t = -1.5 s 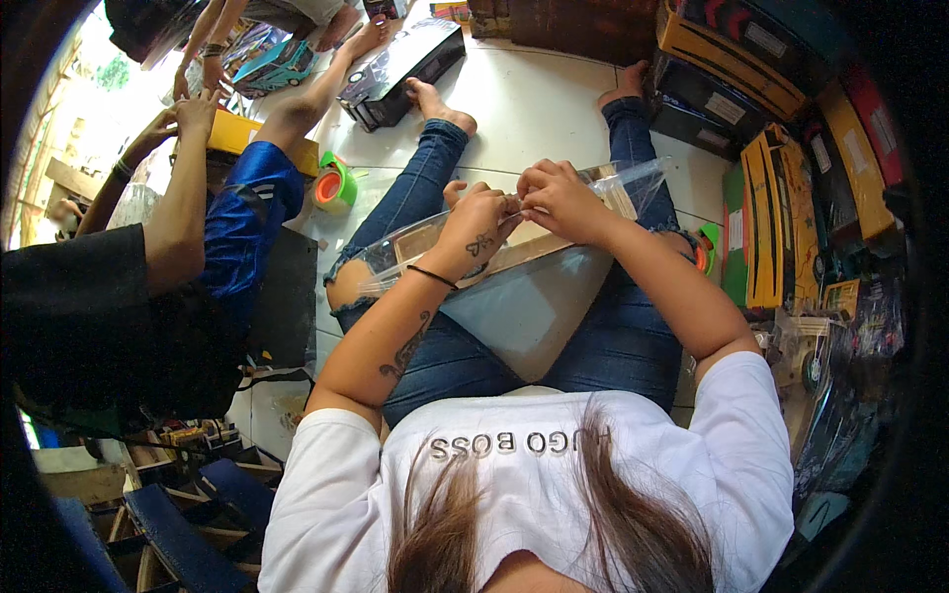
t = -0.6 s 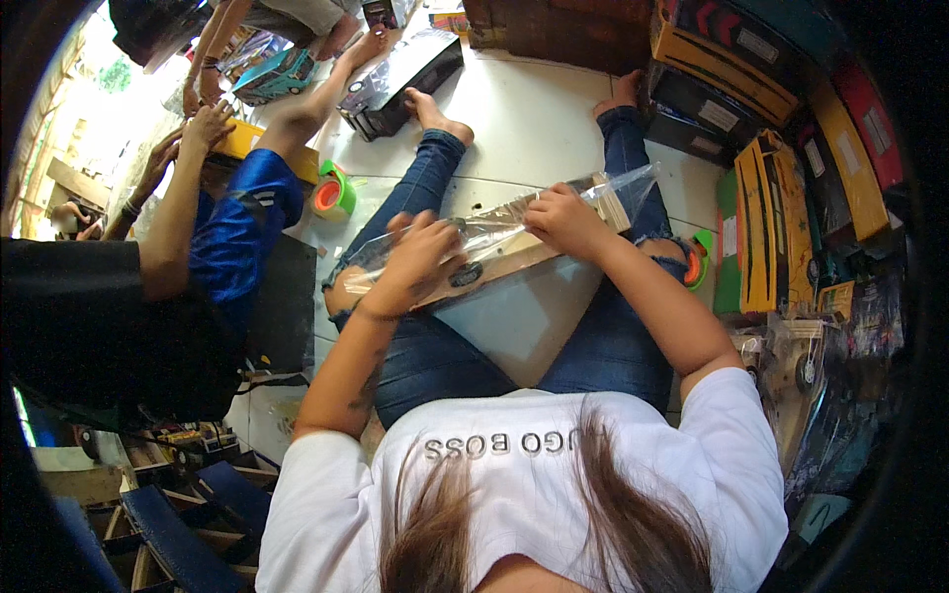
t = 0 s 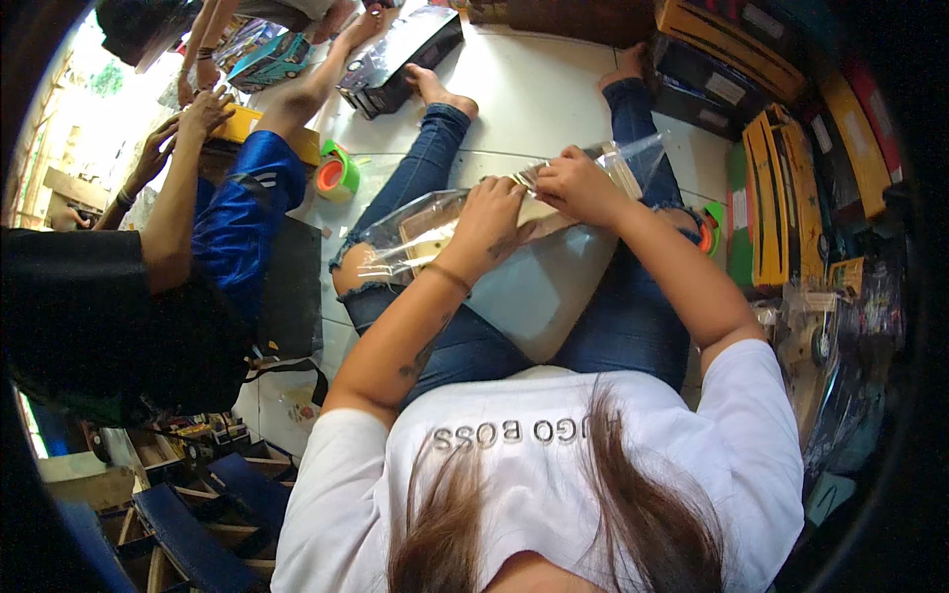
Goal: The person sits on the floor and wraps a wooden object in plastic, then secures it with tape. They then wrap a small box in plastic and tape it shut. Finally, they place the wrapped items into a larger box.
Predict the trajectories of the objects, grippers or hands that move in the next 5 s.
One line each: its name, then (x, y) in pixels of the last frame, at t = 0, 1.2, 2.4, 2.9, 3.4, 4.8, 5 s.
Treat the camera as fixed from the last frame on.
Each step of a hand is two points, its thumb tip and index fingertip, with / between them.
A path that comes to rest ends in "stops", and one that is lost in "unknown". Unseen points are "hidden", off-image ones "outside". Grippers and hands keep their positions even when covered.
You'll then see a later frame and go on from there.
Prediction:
plastic-wrapped red and black wooden toy truck: (512, 215) (525, 211) (521, 220) (516, 224) (527, 215) (527, 216) (526, 198)
green and orange tape dispenser: (710, 230) (716, 219) (543, 131) (564, 172) (588, 279) (709, 254) (709, 254)
left hand: (524, 214)/(524, 195) (534, 197)/(519, 204) (543, 201)/(538, 208) (541, 209)/(539, 206) (537, 197)/(535, 201) (560, 178)/(551, 167) (558, 135)/(528, 149)
right hand: (541, 199)/(544, 194) (708, 229)/(713, 241) (525, 118)/(531, 119) (554, 153)/(550, 132) (597, 300)/(598, 252) (524, 254)/(567, 233) (507, 242)/(562, 216)

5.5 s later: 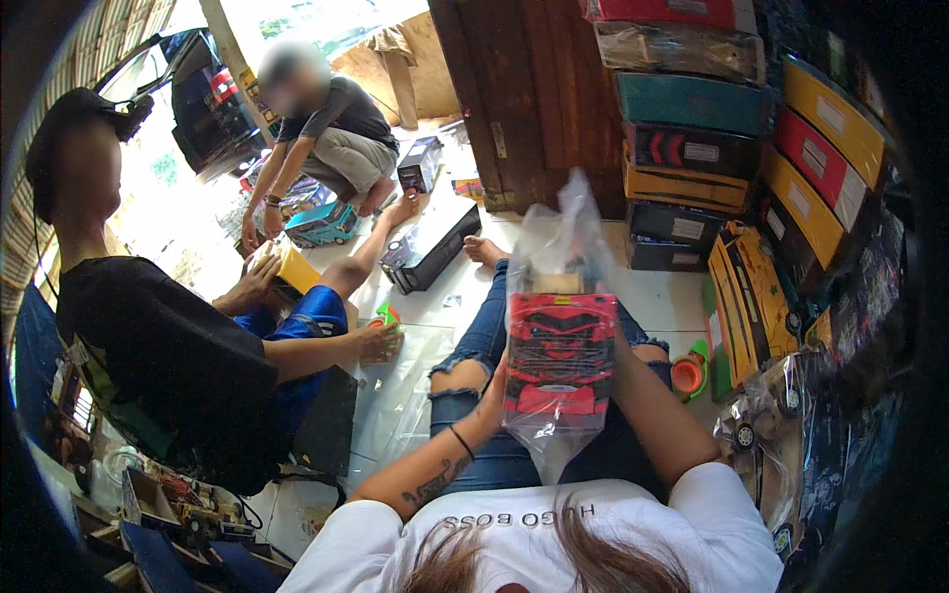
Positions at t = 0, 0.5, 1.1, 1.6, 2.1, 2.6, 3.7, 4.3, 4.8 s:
plastic-wrapped red and black wooden toy truck: (559, 353) (550, 400) (551, 408) (555, 400) (554, 407) (551, 393) (555, 409) (553, 392) (541, 419)
green and orange tape dispenser: (688, 374) (688, 374) (688, 374) (688, 374) (688, 374) (696, 365) (486, 370) (666, 362) (660, 370)
left hand: (502, 362)/(526, 344) (511, 419)/(519, 391) (535, 308)/(532, 285) (552, 447)/(572, 402) (558, 454)/(577, 398) (542, 441)/(563, 391) (560, 441)/(568, 390) (544, 448)/(560, 401) (491, 475)/(502, 382)
right hand: (596, 281)/(552, 294) (591, 292)/(578, 253) (543, 358)/(540, 296) (536, 308)/(533, 309) (556, 442)/(542, 412) (689, 364)/(703, 373) (507, 378)/(486, 356) (714, 389)/(681, 375) (666, 371)/(675, 358)

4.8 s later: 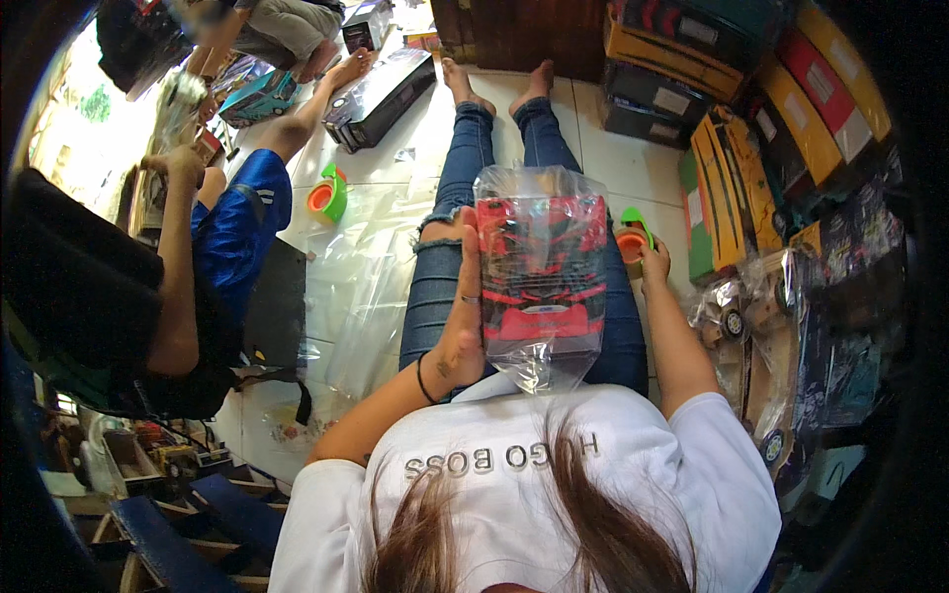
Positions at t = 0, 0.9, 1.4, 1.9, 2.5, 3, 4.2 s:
plastic-wrapped red and black wooden toy truck: (541, 270) (528, 177) (534, 217) (535, 224) (529, 215) (529, 207) (526, 215)
green and orange tape dispenser: (633, 240) (630, 243) (630, 243) (630, 243) (630, 243) (669, 156) (668, 203)
left hand: (485, 348)/(485, 224) (508, 139)/(486, 113) (498, 190)/(477, 158) (564, 287)/(503, 152) (550, 288)/(535, 190) (546, 278)/(538, 204) (528, 283)/(534, 219)
right hand: (640, 242)/(648, 230) (609, 141)/(550, 120) (534, 83)/(526, 69) (515, 165)/(492, 139) (650, 215)/(675, 215) (684, 153)/(681, 148) (711, 231)/(677, 197)

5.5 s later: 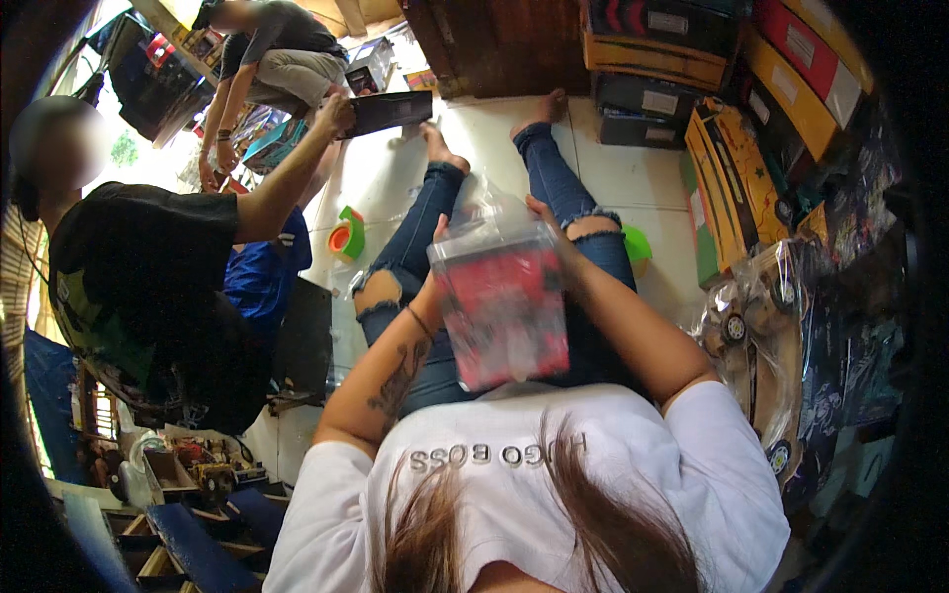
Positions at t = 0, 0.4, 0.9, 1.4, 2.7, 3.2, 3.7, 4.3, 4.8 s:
plastic-wrapped red and black wooden toy truck: (501, 304) (411, 190) (442, 277) (445, 279) (492, 279) (489, 283) (492, 280) (483, 291) (484, 295)
left hand: (452, 227)/(476, 228) (535, 277)/(457, 230) (230, 378)/(268, 366) (414, 235)/(441, 224) (471, 319)/(466, 315) (487, 319)/(479, 310) (469, 327)/(464, 316) (502, 298)/(499, 290) (496, 301)/(494, 290)
right hand: (528, 187)/(493, 203) (428, 136)/(431, 153) (414, 300)/(404, 235) (498, 267)/(531, 235) (548, 311)/(551, 303) (520, 300)/(520, 283) (541, 316)/(541, 305) (500, 292)/(507, 285) (513, 299)/(516, 290)

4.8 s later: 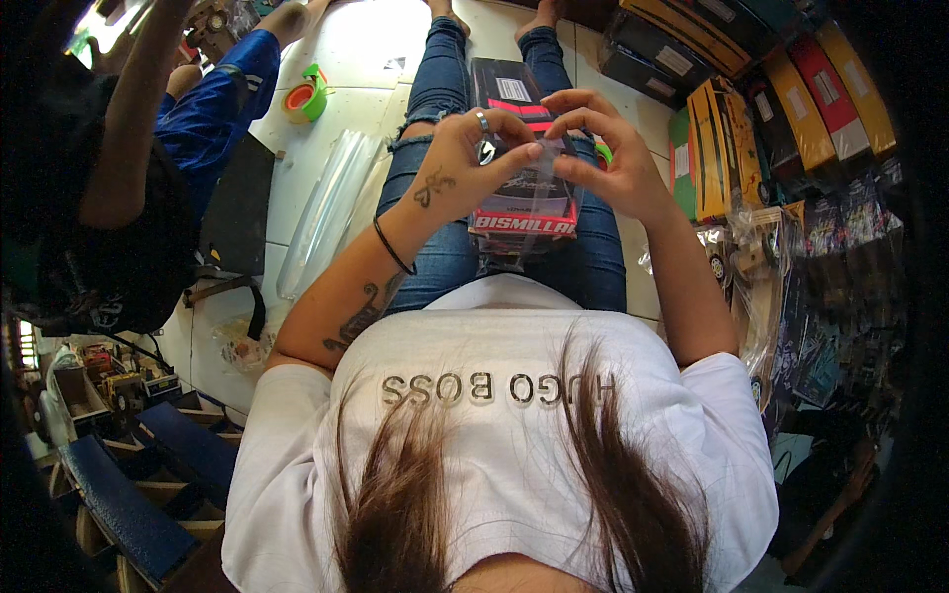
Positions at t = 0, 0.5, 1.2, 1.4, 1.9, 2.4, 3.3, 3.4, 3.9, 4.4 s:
left hand: (535, 161)/(528, 150) (512, 183)/(503, 170) (525, 154)/(526, 154) (529, 158)/(521, 155) (528, 149)/(527, 154) (521, 161)/(510, 157) (525, 153)/(515, 144) (526, 152)/(518, 144) (536, 147)/(534, 154) (534, 153)/(520, 148)
right hand: (557, 162)/(558, 155) (557, 179)/(559, 173) (543, 168)/(548, 148) stops

